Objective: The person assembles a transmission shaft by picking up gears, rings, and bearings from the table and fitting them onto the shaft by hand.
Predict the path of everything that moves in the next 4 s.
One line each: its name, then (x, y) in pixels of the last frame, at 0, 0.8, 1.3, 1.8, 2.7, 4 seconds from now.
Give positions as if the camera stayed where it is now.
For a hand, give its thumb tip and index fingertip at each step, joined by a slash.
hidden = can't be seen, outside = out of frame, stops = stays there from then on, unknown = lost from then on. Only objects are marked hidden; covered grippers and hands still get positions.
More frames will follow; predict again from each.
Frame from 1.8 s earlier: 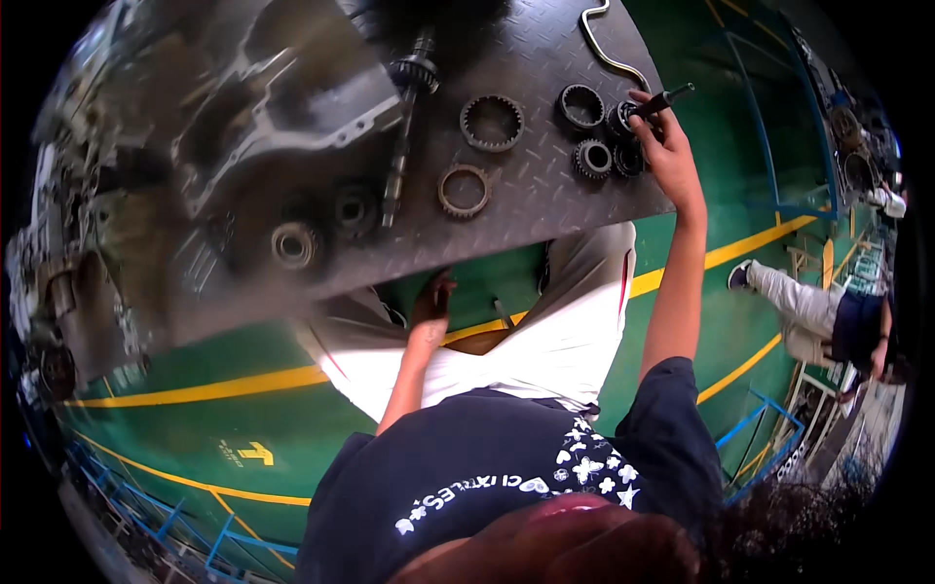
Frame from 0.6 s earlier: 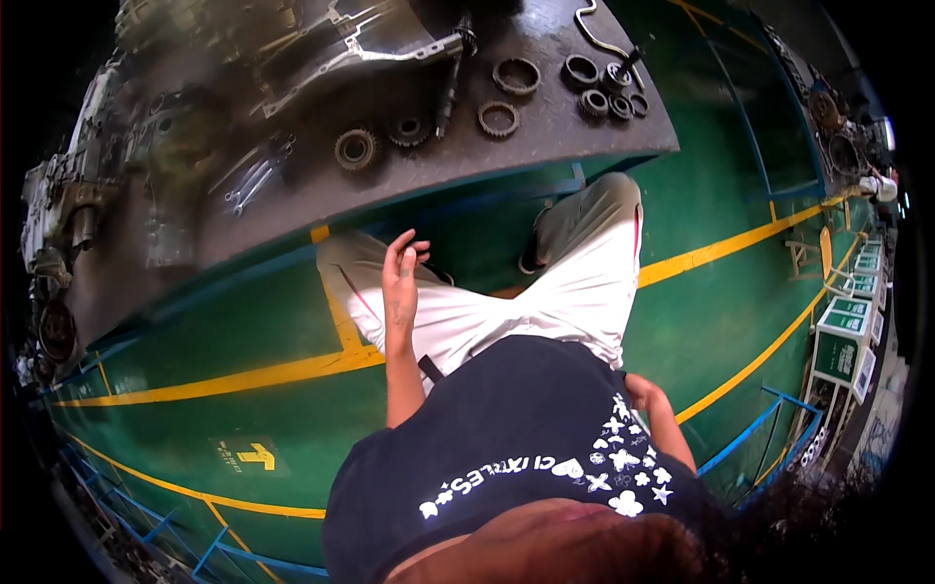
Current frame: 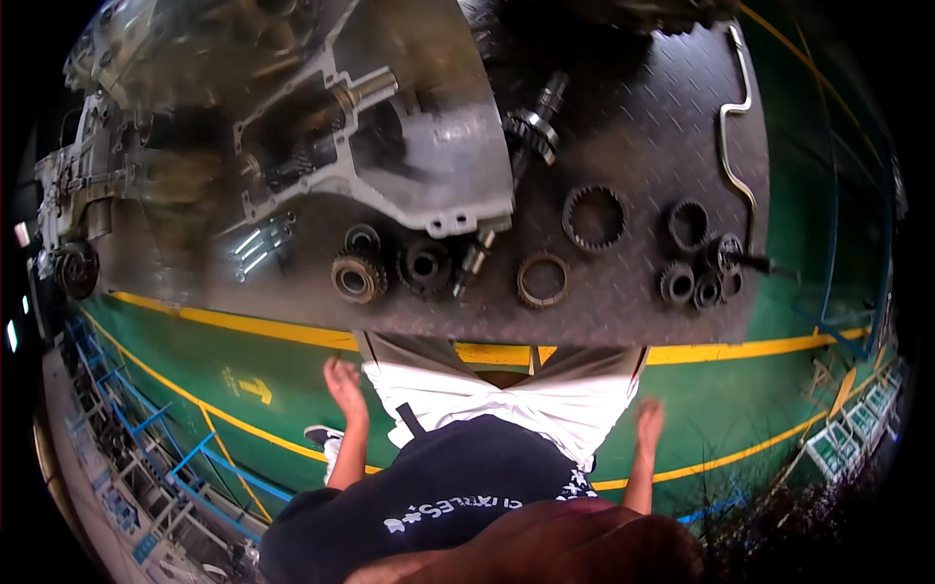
short input shaft with bearing: (735, 257) (735, 257) (735, 257) (735, 257) (735, 257) (738, 238)
left hand: (348, 370)/(350, 363) (395, 476)/(393, 477) (404, 438)/(403, 435) (383, 409)/(387, 408) (353, 369)/(350, 358) (381, 279)/(348, 222)
right hand: (642, 405)/(638, 401) (654, 280)/(647, 284) (627, 401)/(618, 400) (567, 504)/(559, 500) (569, 475)/(560, 475) (749, 216)/(752, 189)

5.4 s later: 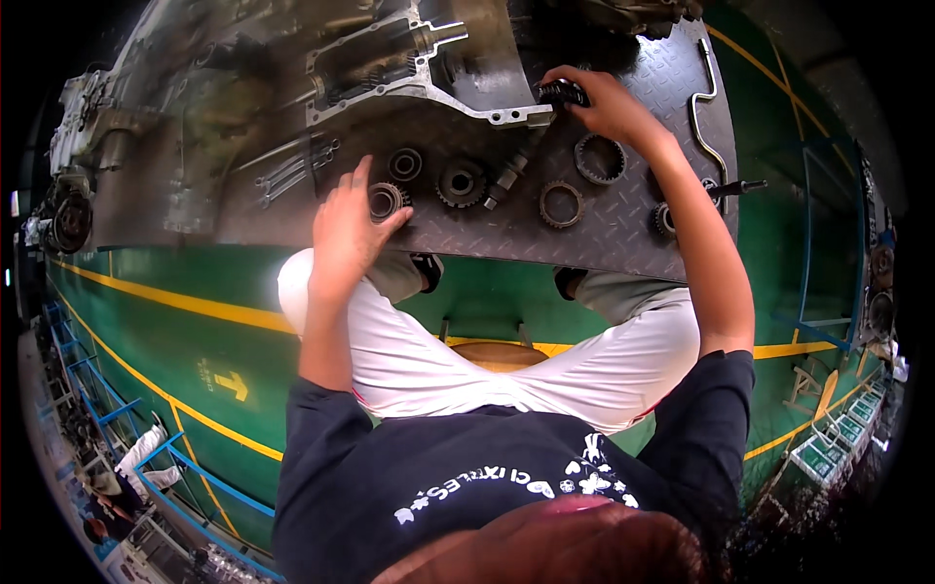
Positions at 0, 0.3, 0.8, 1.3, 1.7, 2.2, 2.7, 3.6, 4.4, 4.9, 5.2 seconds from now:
long splined steel shaft: (532, 142) (550, 140) (593, 144) (590, 162) (600, 164) (581, 172) (608, 168) (567, 218) (567, 217) (546, 172) (455, 157)
helical gear with inner sleeve: (562, 95) (580, 106) (627, 127) (616, 144) (603, 160) (603, 150) (655, 131) (646, 208) (706, 213) (784, 168) (680, 196)
left hand: (404, 210)/(367, 154) (495, 200)/(492, 158) (536, 192)/(530, 159) (550, 214)/(538, 195) (555, 222)/(547, 202) (515, 185)/(560, 203) (538, 202)/(562, 215) (527, 232)/(549, 248) (532, 225)/(548, 249) (496, 204)/(515, 231) (417, 211)/(459, 226)
right hand: (569, 104)/(549, 80) (584, 117)/(572, 89) (631, 140)/(634, 106) (627, 160)/(622, 136) (606, 179)/(605, 166) (612, 169)/(617, 149) (649, 154)/(666, 133) (612, 227)/(617, 247) (682, 221)/(694, 245) (764, 193)/(786, 182) (672, 215)/(677, 201)

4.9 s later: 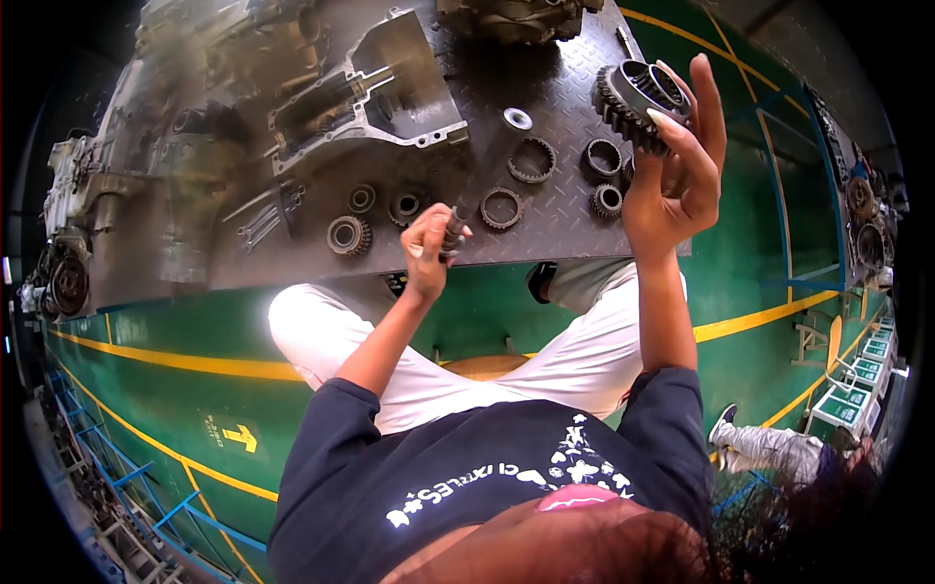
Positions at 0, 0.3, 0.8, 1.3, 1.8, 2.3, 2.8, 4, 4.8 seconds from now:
long splined steel shaft: (479, 182) (398, 183) (375, 172) (435, 172) (499, 195) (482, 182) (478, 189) (411, 201) (428, 207)
helical gear with inner sleeve: (640, 102) (595, 171) (555, 207) stops
short input shaft with bearing: (643, 160) (643, 160) (643, 160) (643, 160) (643, 160) (643, 160) (643, 160) (643, 160) (688, 164)
left hand: (437, 217)/(461, 239) (367, 232)/(408, 242) (355, 233)/(396, 245) (394, 230)/(427, 246) (445, 232)/(460, 256) (420, 226)/(452, 216) (464, 249)/(432, 195) (470, 198)/(472, 172) (471, 201)/(476, 177)
right hand: (643, 135)/(653, 116) (599, 193)/(595, 177) (564, 232)/(545, 210) (569, 204)/(570, 177) (554, 139)/(537, 119) (448, 263)/(443, 210) (499, 157)/(466, 180) (594, 167)/(612, 138) (734, 143)/(723, 162)

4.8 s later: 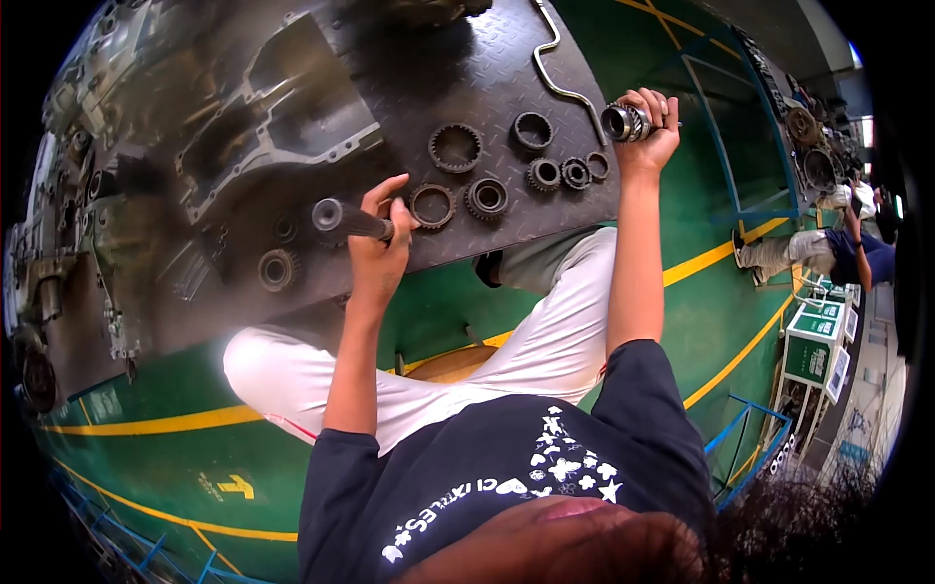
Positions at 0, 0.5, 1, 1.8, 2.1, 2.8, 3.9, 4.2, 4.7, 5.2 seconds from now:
long splined steel shaft: (355, 222) (402, 182) (366, 178) (361, 258) (412, 256) (507, 192) (515, 296) (388, 340) (399, 299) (387, 315)
short input shaft with bearing: (627, 123) (608, 120) (597, 121) (589, 122) stops
left hand: (399, 207)/(400, 179) (417, 199)/(416, 175) (415, 192)/(415, 172) (340, 223)/(314, 175) (397, 210)/(397, 157) (438, 195)/(451, 171) (453, 285)/(436, 235) (384, 303)/(435, 334) (369, 285)/(413, 307) (369, 285)/(425, 326)
right hand: (674, 96)/(664, 116) (651, 80)/(634, 101) (604, 94)/(618, 76) (413, 266)/(417, 227) (437, 275)/(442, 238) (589, 189)/(557, 144) (537, 309)/(519, 282) (514, 237)/(503, 203) (581, 191)/(583, 178) (579, 191)/(584, 178)

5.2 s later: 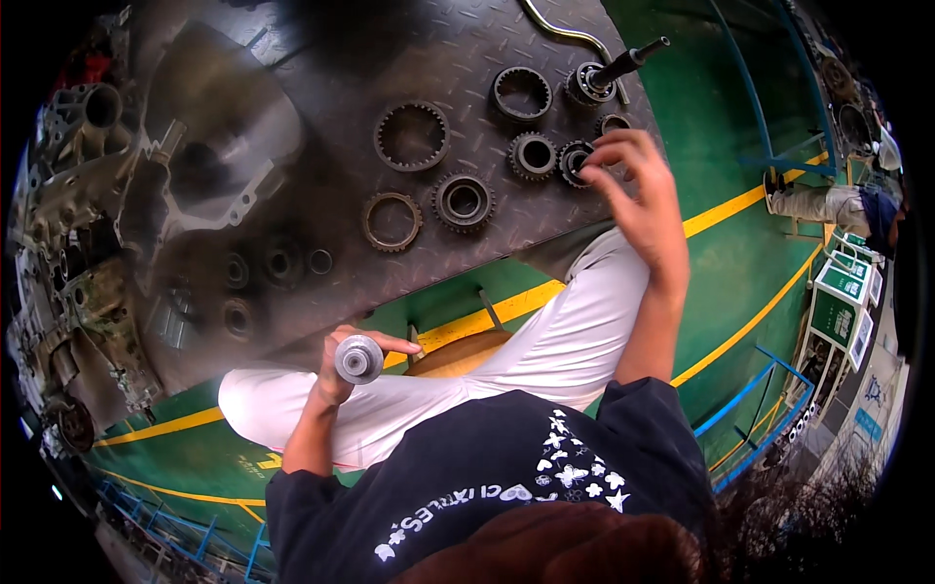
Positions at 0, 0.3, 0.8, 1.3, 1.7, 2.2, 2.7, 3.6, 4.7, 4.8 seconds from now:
long splined steel shaft: (358, 359) (359, 369) (358, 375) (370, 377) (388, 365) (381, 384) (354, 384) (323, 402) (333, 393) (329, 396)
short input shaft with bearing: (603, 76) (606, 77) (614, 76) (616, 75) (578, 92) stops
brass synchronizer ring: hidden hidden hidden hidden hidden hidden (299, 256) (228, 266) (207, 285) (207, 285)
left hand: (325, 342)/(409, 353) (316, 350)/(407, 362) (305, 358)/(408, 368) (304, 362)/(413, 369) (318, 374)/(427, 363) (349, 383)/(389, 393) (318, 380)/(396, 390) (285, 395)/(372, 413) (300, 393)/(380, 398) (297, 393)/(378, 397)
right hand: (590, 176)/(597, 156) (586, 86)/(597, 60) (587, 89)/(593, 62) (603, 85)/(618, 36) (525, 183)/(519, 166) (312, 271)/(296, 245) (292, 274)/(280, 244) (213, 275)/(200, 252) (224, 312)/(201, 295) (254, 286)/(227, 278)

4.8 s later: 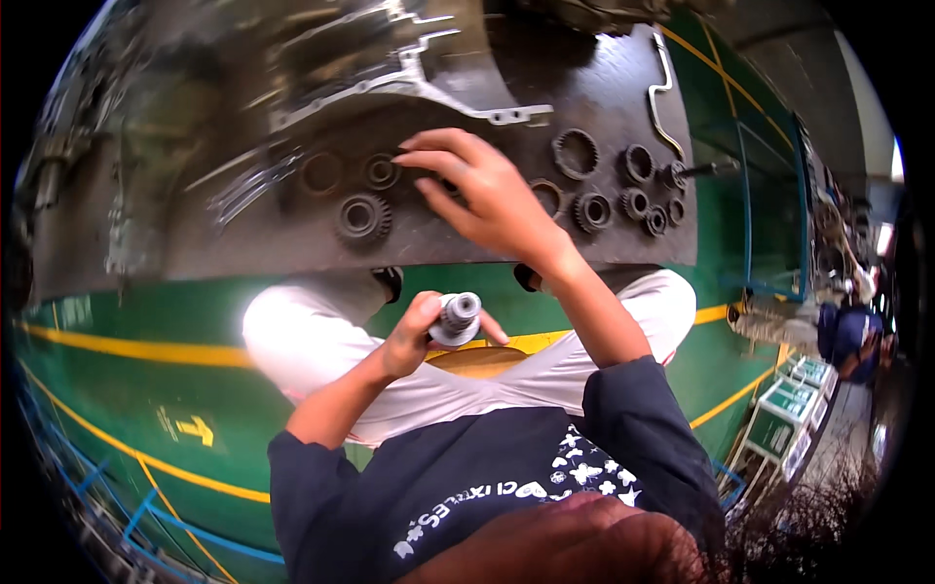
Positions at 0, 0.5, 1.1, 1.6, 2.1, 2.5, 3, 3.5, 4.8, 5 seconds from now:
long splined steel shaft: (454, 320) (422, 300) (444, 297) (429, 302) (428, 302) (422, 302) (420, 300) (418, 301) (426, 290) (424, 282)
short input shaft with bearing: (684, 174) (697, 179) (697, 184) (696, 185) (690, 180) (695, 182) (729, 192) (738, 196) (680, 173) (680, 173)
left hand: (439, 299)/(491, 338) (397, 281)/(460, 327) (421, 277)/(477, 325) (405, 284)/(467, 326) (408, 284)/(463, 332) (401, 280)/(459, 334) (388, 278)/(462, 334) (381, 278)/(461, 332) (408, 267)/(453, 318) (402, 259)/(451, 312)
right hand: (435, 185)/(419, 160) (691, 175)/(709, 167) (689, 182)/(693, 172) (697, 187)/(703, 176) (687, 185)/(694, 172) (678, 186)/(691, 166) (749, 191)/(727, 177) (754, 195)/(731, 179) (666, 229)/(680, 210) (669, 232)/(680, 209)

